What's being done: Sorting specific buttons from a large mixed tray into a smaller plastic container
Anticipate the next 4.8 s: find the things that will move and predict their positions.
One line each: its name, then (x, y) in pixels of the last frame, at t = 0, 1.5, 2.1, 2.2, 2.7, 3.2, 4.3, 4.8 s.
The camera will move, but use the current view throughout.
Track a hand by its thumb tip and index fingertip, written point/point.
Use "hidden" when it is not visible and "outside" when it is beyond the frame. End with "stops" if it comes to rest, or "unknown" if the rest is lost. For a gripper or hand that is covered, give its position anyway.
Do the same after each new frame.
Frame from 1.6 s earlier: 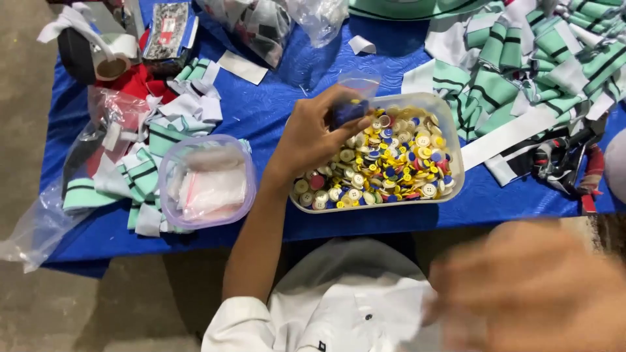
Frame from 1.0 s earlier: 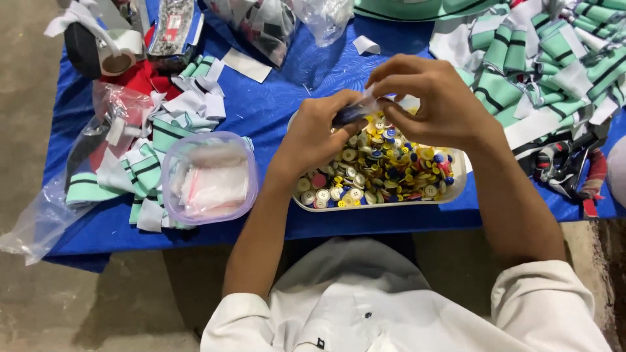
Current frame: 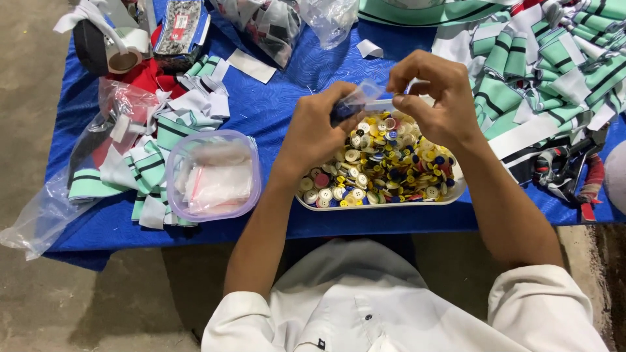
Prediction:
small clear zip bag of blue buttons: (353, 103) (355, 95) (356, 96) (356, 95) (354, 98) (361, 107) (360, 110) (358, 115)
left hand: (359, 119)/(363, 100) (371, 109)/(368, 96) (369, 114)/(369, 91) (367, 113)/(369, 86) (374, 109)/(368, 98) (379, 136)/(377, 101) (353, 124)/(367, 102) (355, 127)/(369, 108)
right hand: (392, 99)/(389, 89) (386, 142)/(379, 141) (379, 141)/(374, 133) (377, 142)/(372, 134) (387, 108)/(382, 99) (403, 78)/(397, 68) (383, 97)/(382, 106) (374, 115)/(367, 105)

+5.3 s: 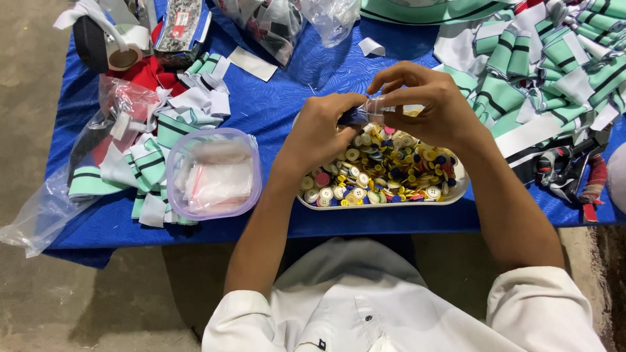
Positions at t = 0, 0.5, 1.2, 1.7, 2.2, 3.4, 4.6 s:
small clear zip bag of blue buttons: (360, 113) (360, 115) (356, 101) (347, 86) (349, 89) (354, 89) (364, 108)
left hand: (355, 126)/(370, 104) (353, 129)/(371, 107) (374, 114)/(370, 106) (364, 96)/(355, 92) (374, 104)/(363, 95) (369, 111)/(369, 86) (382, 129)/(373, 109)
right hand: (376, 116)/(367, 104) (380, 119)/(373, 108) (395, 80)/(396, 73) (381, 108)/(369, 98) (380, 140)/(370, 136) (380, 131)/(366, 129) (390, 96)/(385, 88)

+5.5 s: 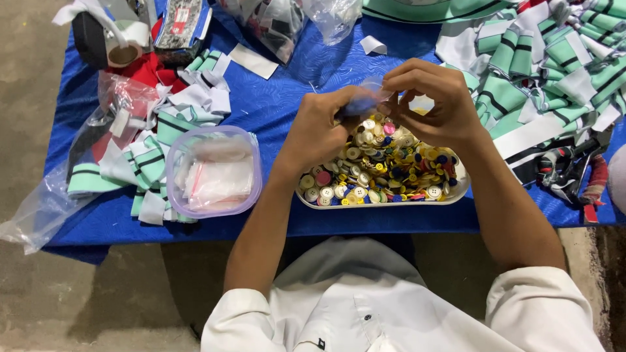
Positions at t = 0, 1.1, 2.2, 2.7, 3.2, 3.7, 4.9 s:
small clear zip bag of blue buttons: (361, 102) (362, 107) (365, 107) (360, 109) (361, 108) (361, 106) (336, 79)
left hand: (349, 125)/(380, 97) (368, 126)/(371, 123) (386, 146)/(382, 94) (364, 127)/(378, 103) (371, 134)/(375, 117) (347, 128)/(376, 101) (362, 94)/(357, 76)
right hand: (379, 109)/(379, 95) (376, 116)/(370, 105) (391, 96)/(385, 91) (384, 100)/(378, 95) (384, 100)/(379, 97) (387, 101)/(379, 97) (381, 114)/(372, 108)

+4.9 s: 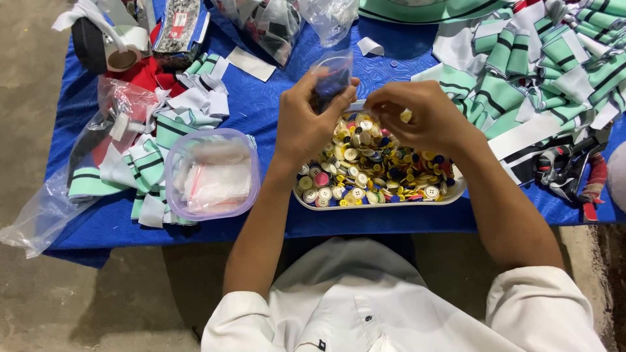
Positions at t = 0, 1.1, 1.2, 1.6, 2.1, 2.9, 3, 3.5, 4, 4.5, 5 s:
small clear zip bag of blue buttons: (332, 80) (335, 87) (337, 87) (337, 86) (342, 90) (345, 90) (345, 91) (347, 91) (347, 92) (348, 94) (351, 97)
left hand: (358, 95)/(353, 77) (359, 96)/(356, 81) (362, 97)/(356, 83) (361, 94)/(354, 79) (361, 98)/(355, 85) (362, 100)/(357, 83) (361, 100)/(357, 83) (363, 101)/(360, 85) (363, 102)/(363, 88) (363, 104)/(365, 84) (365, 102)/(361, 92)
right hand: (378, 115)/(369, 109) (377, 134)/(375, 128) (378, 133)/(377, 127) (374, 129)/(374, 126) (374, 154)/(363, 146) (376, 139)/(359, 135) (375, 141)/(360, 136) (372, 143)/(367, 131) (376, 149)/(370, 142) (374, 130)/(361, 126) (383, 103)/(376, 92)

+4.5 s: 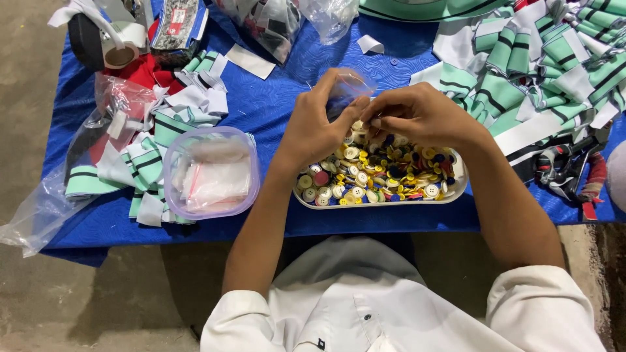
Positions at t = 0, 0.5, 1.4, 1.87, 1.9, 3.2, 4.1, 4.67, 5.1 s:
small clear zip bag of blue buttons: (348, 93) (351, 96) (349, 85) (350, 86) (350, 87) (347, 88) (358, 108) (362, 109) (363, 102)
left hand: (364, 102)/(365, 83) (365, 101)/(361, 90) (373, 111)/(352, 70) (368, 107)/(355, 85) (369, 109)/(356, 87) (365, 104)/(359, 89) (377, 117)/(362, 110) (383, 126)/(367, 117) (381, 123)/(377, 104)
right hand: (374, 128)/(361, 125) (383, 102)/(376, 91) (377, 128)/(375, 133) (374, 132)/(381, 140) (373, 131)/(381, 140) (391, 144)/(384, 133) (396, 101)/(394, 94) (401, 93)/(393, 79) (391, 127)/(379, 126)

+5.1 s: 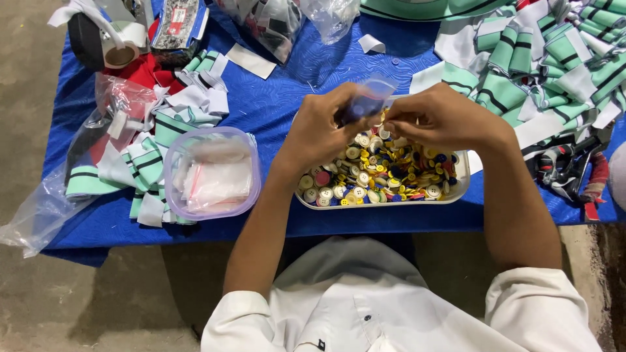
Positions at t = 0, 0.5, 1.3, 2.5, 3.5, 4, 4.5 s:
small clear zip bag of blue buttons: (364, 102) (356, 98) (359, 99) (365, 109) (358, 92) (356, 96) (361, 115)
left hand: (382, 123)/(378, 103) (377, 111)/(368, 105) (375, 113)/(366, 107) (389, 129)/(369, 122) (372, 114)/(364, 93) (363, 117)/(369, 82) (381, 128)/(363, 122)
right hand: (392, 126)/(380, 126) (390, 140)/(382, 136) (394, 149)/(385, 141) (400, 99)/(393, 87) (379, 157)/(367, 147) (389, 144)/(381, 136) (393, 100)/(390, 92)

